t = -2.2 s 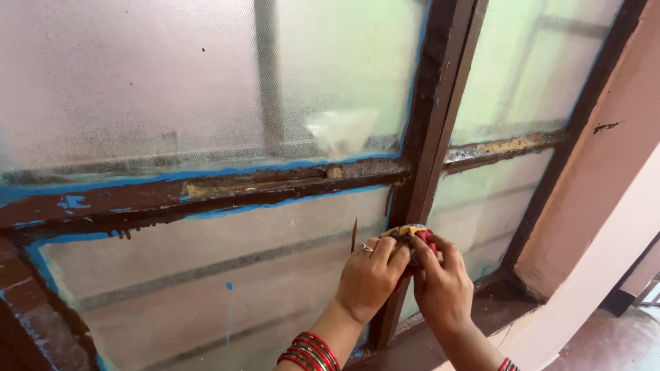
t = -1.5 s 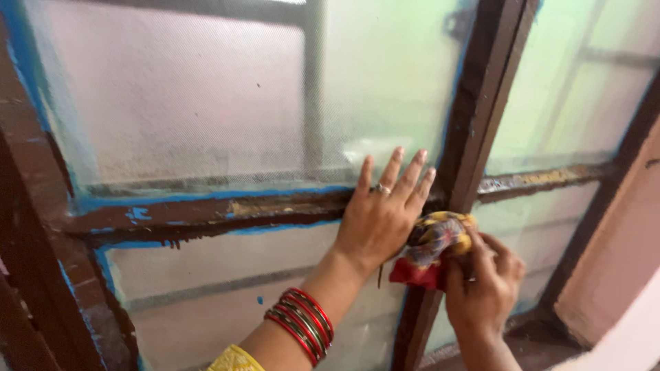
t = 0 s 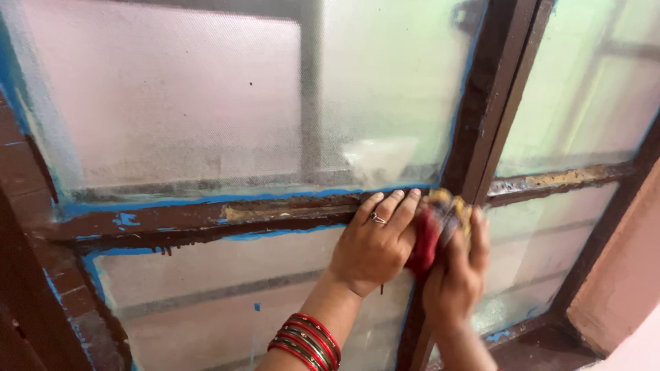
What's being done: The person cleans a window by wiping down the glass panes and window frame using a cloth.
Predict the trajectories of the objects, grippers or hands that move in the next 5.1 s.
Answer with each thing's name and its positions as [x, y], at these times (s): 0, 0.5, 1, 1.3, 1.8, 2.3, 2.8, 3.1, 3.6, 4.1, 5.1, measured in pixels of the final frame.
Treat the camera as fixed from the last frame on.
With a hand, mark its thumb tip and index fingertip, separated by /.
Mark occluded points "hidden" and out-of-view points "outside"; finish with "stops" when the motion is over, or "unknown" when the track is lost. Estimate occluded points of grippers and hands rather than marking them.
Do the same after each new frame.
red and patterned cleaning cloth: [437, 227] [470, 198] [462, 226] [471, 218] [446, 278] [453, 269] [432, 339] [474, 273] [509, 239] [511, 221] [519, 215]
left hand: [416, 231]/[418, 206] [414, 226]/[422, 197] [415, 227]/[424, 198] [417, 226]/[426, 197] [413, 226]/[425, 198] [410, 226]/[422, 198] [412, 227]/[422, 199] [463, 247]/[480, 216] [508, 239]/[513, 203] [506, 213]/[507, 182] [508, 212]/[511, 177]
right hand: [449, 245]/[453, 221] [476, 207]/[509, 181] [464, 234]/[487, 210] [464, 233]/[476, 206] [443, 292]/[462, 267] [448, 287]/[462, 262] [427, 342]/[437, 324] [453, 281]/[466, 265] [476, 231]/[494, 213] [482, 219]/[516, 201] [490, 222]/[510, 206]

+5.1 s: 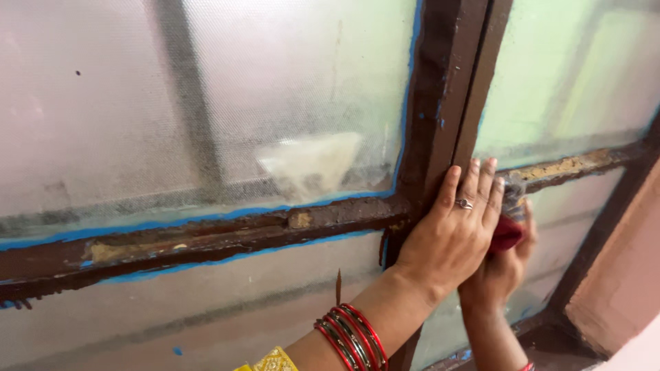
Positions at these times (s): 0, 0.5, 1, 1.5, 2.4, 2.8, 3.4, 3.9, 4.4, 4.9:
red and patterned cleaning cloth: [507, 218] [525, 208] [540, 205] [563, 192] [569, 191] [588, 183] [578, 187] [585, 189] [611, 176] [624, 172]
left hand: [490, 219]/[494, 172] [489, 217]/[494, 171] [512, 191]/[522, 149] [503, 191]/[518, 150] [546, 191]/[563, 153] [540, 194]/[558, 157] [541, 198]/[560, 156] [540, 198]/[561, 155] [561, 183]/[582, 153] [559, 184]/[580, 151]
right hand: [471, 228]/[496, 207] [502, 224]/[515, 205] [502, 209]/[527, 194] [536, 204]/[553, 187] [542, 197]/[569, 184] [566, 190]/[582, 176] [553, 200]/[573, 186] [555, 202]/[573, 191] [589, 179]/[602, 167] [598, 178]/[607, 163]

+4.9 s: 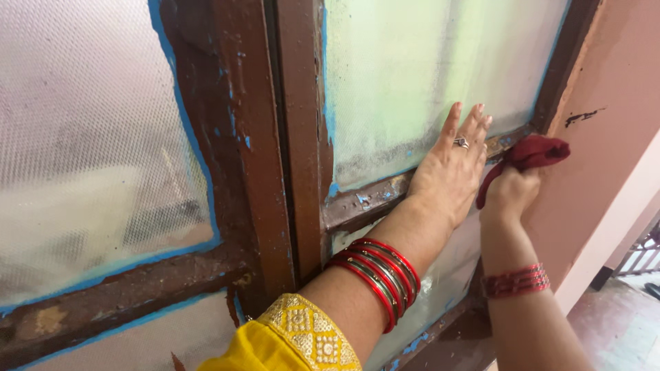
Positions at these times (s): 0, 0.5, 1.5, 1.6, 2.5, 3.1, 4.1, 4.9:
red and patterned cleaning cloth: [533, 153] [532, 153] [530, 162] [519, 180] [479, 217] [478, 224] [480, 219] [467, 243]
left hand: [470, 179]/[487, 138] [468, 179]/[485, 139] [468, 183]/[489, 142] [468, 182]/[488, 140] [462, 204]/[491, 142] [460, 198]/[490, 145] [476, 188]/[492, 145] [475, 209]/[489, 148]
right hand: [510, 161]/[517, 144] [509, 161]/[520, 140] [503, 168]/[505, 155] [500, 184]/[501, 173] [463, 226]/[478, 211] [467, 234]/[469, 219] [468, 228]/[475, 210] [454, 252]/[464, 237]

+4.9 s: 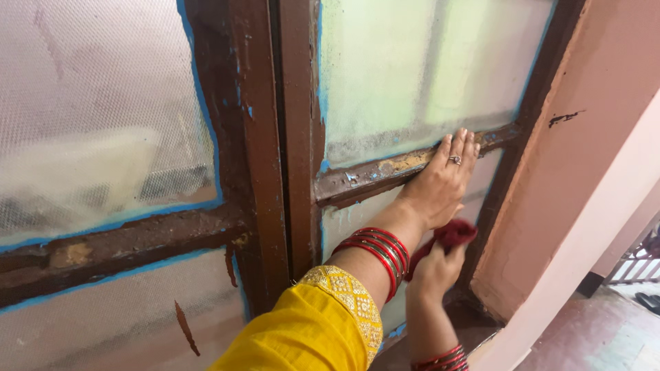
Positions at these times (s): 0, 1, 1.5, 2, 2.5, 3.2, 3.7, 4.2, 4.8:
red and patterned cleaning cloth: [452, 235] [465, 227] [426, 274] [445, 274] [428, 227] [341, 290] [355, 300] [355, 310] [372, 309]
left hand: [458, 201]/[471, 144] [482, 218]/[477, 148] [478, 218]/[476, 149] [434, 207]/[450, 171] [360, 230]/[359, 210] [315, 267]/[319, 237] [315, 274]/[319, 243] [319, 294]/[315, 285] [331, 302]/[338, 278]
right hand: [439, 242]/[450, 229] [442, 233]/[463, 211] [409, 279]/[419, 272] [438, 275]/[438, 267] [416, 234]/[425, 213] [338, 304]/[362, 264] [344, 323]/[362, 287] [347, 332]/[374, 294] [354, 329]/[363, 288]

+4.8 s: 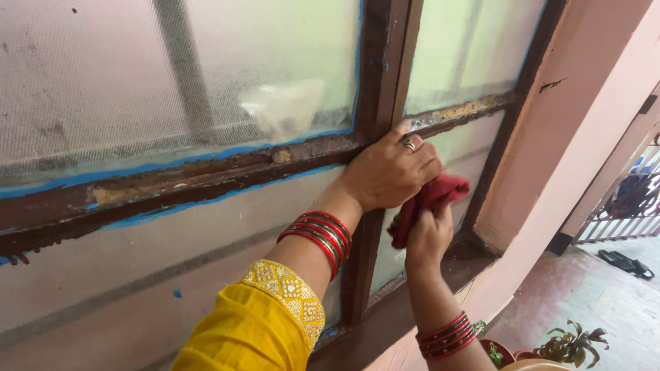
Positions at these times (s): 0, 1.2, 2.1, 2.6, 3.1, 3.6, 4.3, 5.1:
red and patterned cleaning cloth: [433, 199] [393, 157] [393, 174] [384, 244] [387, 234] [391, 234] [411, 243] [428, 241]
left hand: [429, 173]/[431, 161] [368, 129]/[375, 78] [362, 126]/[373, 85] [363, 121]/[373, 82] [362, 123]/[371, 85] [364, 138]/[374, 100] [401, 224]/[403, 206] [422, 206]/[424, 182]
right hand: [423, 211]/[425, 189] [385, 176]/[397, 147] [386, 189]/[394, 164] [376, 243]/[383, 229] [381, 236]/[389, 222] [384, 238]/[390, 225] [388, 246]/[407, 229] [410, 240]/[426, 239]

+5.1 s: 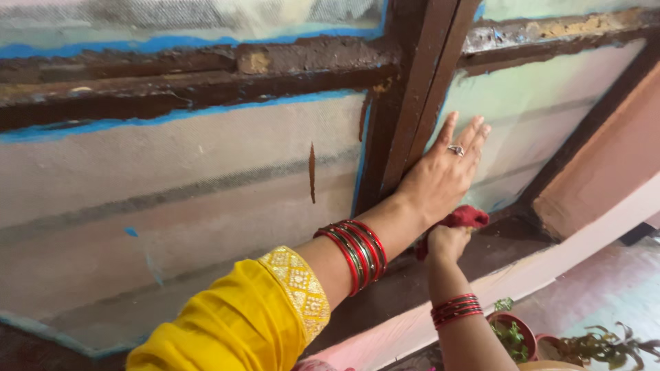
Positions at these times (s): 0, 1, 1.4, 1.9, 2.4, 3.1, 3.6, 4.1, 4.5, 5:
red and patterned cleaning cloth: [462, 218] [481, 205] [500, 195] [519, 160] [493, 208] [496, 209] [591, 108] [528, 179] [543, 161] [498, 210]
left hand: [462, 176]/[475, 141] [462, 174]/[483, 134] [458, 173]/[479, 135] [493, 164]/[503, 137] [491, 164]/[513, 132] [493, 166]/[512, 138] [495, 165]/[519, 135] [494, 168]/[512, 137] stops
right hand: [439, 213]/[461, 216] [459, 206]/[496, 201] [494, 198]/[496, 189] [488, 167]/[507, 162] [482, 211]/[500, 201] [494, 206]/[501, 195] [583, 119]/[599, 97] [527, 179]/[546, 165] [536, 163]/[557, 151] [485, 211]/[506, 214]

